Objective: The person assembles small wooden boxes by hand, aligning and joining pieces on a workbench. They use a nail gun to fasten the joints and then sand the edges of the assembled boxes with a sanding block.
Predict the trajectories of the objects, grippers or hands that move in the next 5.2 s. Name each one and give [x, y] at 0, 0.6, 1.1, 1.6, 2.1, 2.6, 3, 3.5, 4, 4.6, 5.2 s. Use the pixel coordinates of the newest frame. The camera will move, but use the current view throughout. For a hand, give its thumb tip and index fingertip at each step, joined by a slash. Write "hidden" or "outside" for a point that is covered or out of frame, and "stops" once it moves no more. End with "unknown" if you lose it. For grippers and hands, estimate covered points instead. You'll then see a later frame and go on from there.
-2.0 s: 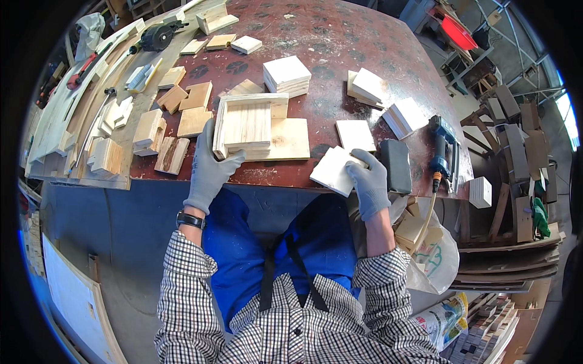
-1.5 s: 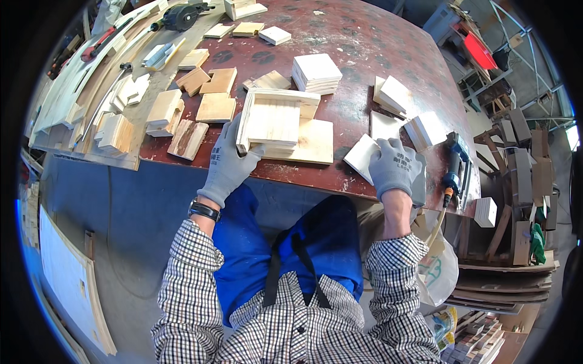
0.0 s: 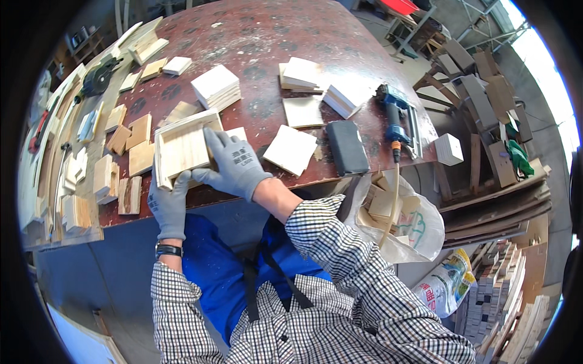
blue pneumatic nail gun: [397, 116] [397, 116] [404, 112] [449, 99] [282, 112] [232, 111] [228, 110] [227, 108] [223, 114] [203, 128] [192, 142]
left hand: [189, 170]/[166, 159] [193, 172]/[170, 161] [196, 169]/[168, 151] [198, 168]/[166, 149] [199, 165]/[169, 148] [201, 165]/[167, 150] [201, 167]/[167, 150] [201, 169]/[167, 151] [202, 167]/[167, 150] [203, 167]/[169, 150] [198, 170]/[169, 155]
right hand: [195, 176]/[211, 128] [406, 89]/[409, 87] [392, 116]/[400, 113] [441, 92]/[441, 94] [274, 116]/[280, 118] [215, 117]/[232, 119] [213, 120]/[226, 123] [216, 116]/[232, 118] [211, 128]/[225, 129] [195, 148]/[210, 142] [183, 164]/[196, 163]

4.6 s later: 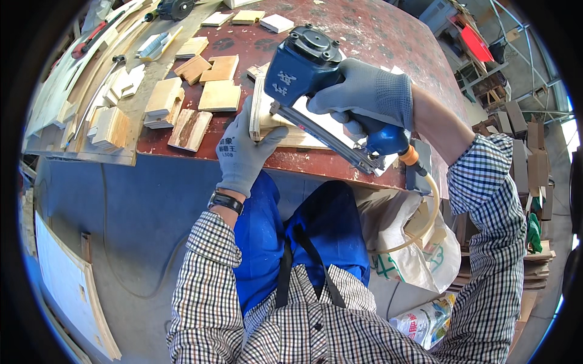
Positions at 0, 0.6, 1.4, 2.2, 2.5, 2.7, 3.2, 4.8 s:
blue pneumatic nail gun: [328, 95] [312, 104] [476, 169] [465, 165] [467, 174] stops
left hand: [288, 131]/[253, 100] [278, 132]/[249, 105] [283, 129]/[251, 102] [279, 132]/[254, 113] [272, 128]/[247, 115] [273, 130]/[250, 115] [270, 129]/[253, 120] [285, 130]/[252, 106]
right hand: [315, 110]/[325, 112] [300, 120]/[306, 125] [468, 171]/[478, 165] [464, 162]/[482, 153] [397, 146]/[418, 119] [357, 163]/[382, 130] [361, 168]/[381, 132] [361, 165]/[381, 131]

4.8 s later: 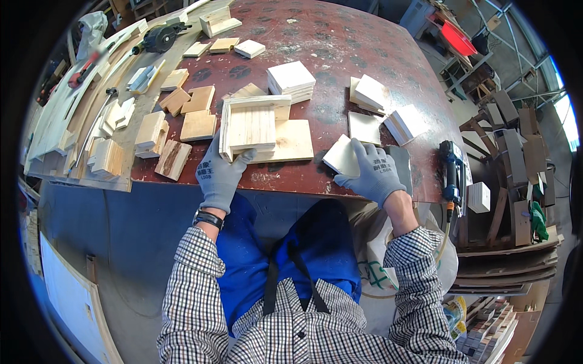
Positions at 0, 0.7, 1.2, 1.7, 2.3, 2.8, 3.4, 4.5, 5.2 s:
square plywood piece: [346, 158] [247, 120] [249, 122] stops
left hand: [259, 151]/[229, 132] [260, 152]/[232, 128] [256, 152]/[229, 131] [257, 152]/[227, 130] [255, 155]/[227, 130] [233, 155]/[212, 116] [238, 146]/[235, 116] [244, 144]/[237, 116] [245, 145]/[240, 117]
right hand: [339, 177]/[356, 141] [255, 145]/[248, 98] [260, 143]/[252, 108] [266, 147]/[257, 114] [267, 142]/[292, 87] [260, 157]/[281, 120] [258, 157]/[279, 120] [257, 144]/[276, 105] [260, 146]/[274, 100]

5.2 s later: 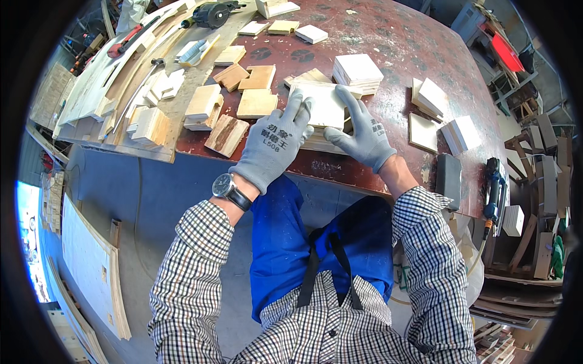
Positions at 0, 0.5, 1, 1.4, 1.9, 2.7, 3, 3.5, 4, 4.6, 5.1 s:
left hand: [307, 130]/[305, 101] [305, 129]/[293, 97] [305, 129]/[292, 101] [309, 129]/[295, 100] [304, 131]/[296, 100] [302, 123]/[281, 96] [304, 122]/[291, 96] [325, 131]/[301, 97] [324, 130]/[303, 98] [321, 134]/[297, 100] [320, 134]/[298, 101]
right hand: [324, 133]/[341, 89] [317, 132]/[340, 91] [318, 133]/[339, 92] [321, 136]/[341, 91] [321, 136]/[338, 92] [325, 134]/[338, 90] [324, 135]/[338, 91] [334, 131]/[343, 92] [326, 91]/[333, 86] [318, 94]/[316, 87] [309, 91]/[315, 91]

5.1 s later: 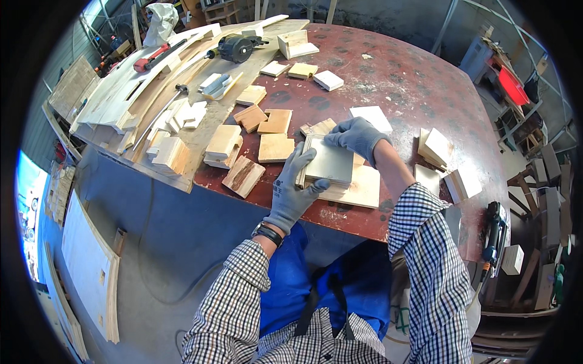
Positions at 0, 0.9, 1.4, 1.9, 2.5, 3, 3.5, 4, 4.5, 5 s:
square plywood piece: [330, 160] [325, 161] [331, 160] [318, 155] [317, 147] [336, 162] stops
layered plywood block: hidden [446, 288] [446, 288] [446, 288] [446, 288] [446, 288] [440, 297] [433, 260] [407, 143] [402, 142]
left hand: [332, 184]/[314, 151] [323, 179]/[305, 148] [310, 176]/[293, 144] [293, 165]/[280, 141] [292, 156]/[280, 136] [281, 163]/[258, 133] [285, 179]/[267, 140] [280, 177]/[265, 141] [283, 171]/[271, 142] [273, 176]/[265, 142]
right hand: [325, 140]/[330, 140] [324, 135]/[326, 137] [337, 187]/[350, 164] [321, 192]/[339, 160] [318, 191]/[336, 158] [441, 287]/[451, 285] [429, 304]/[459, 293] [425, 283]/[458, 254] [412, 135]/[408, 144] [432, 198]/[432, 197]

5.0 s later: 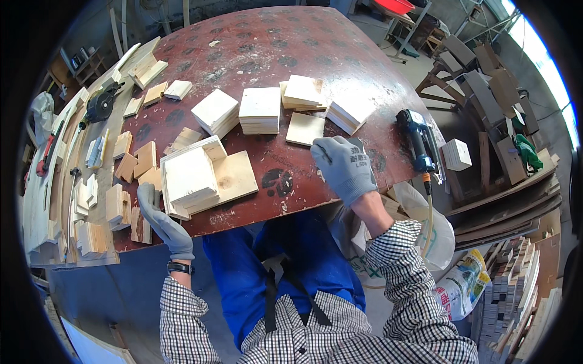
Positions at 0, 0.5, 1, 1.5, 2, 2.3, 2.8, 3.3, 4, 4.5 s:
layered plywood block: [378, 232] [378, 232] [374, 231] [403, 226] [322, 287] [301, 279] [308, 261] [312, 145] [333, 137] [386, 130]
left hand: [154, 216]/[140, 187] [144, 211]/[133, 183] [139, 206]/[131, 180] [201, 272]/[162, 236] [308, 307]/[296, 251] [307, 315]/[271, 247] [296, 273]/[280, 241] [282, 266]/[281, 247] [272, 265]/[276, 254] [265, 270]/[269, 257]
right hand: [317, 147]/[320, 145] [390, 239]/[392, 232] [359, 247]/[372, 217] [387, 244]/[422, 217] [311, 302]/[338, 260] [312, 322]/[328, 252] [317, 286]/[322, 232] [315, 163]/[316, 139] [329, 154]/[362, 116] [397, 144]/[413, 130]

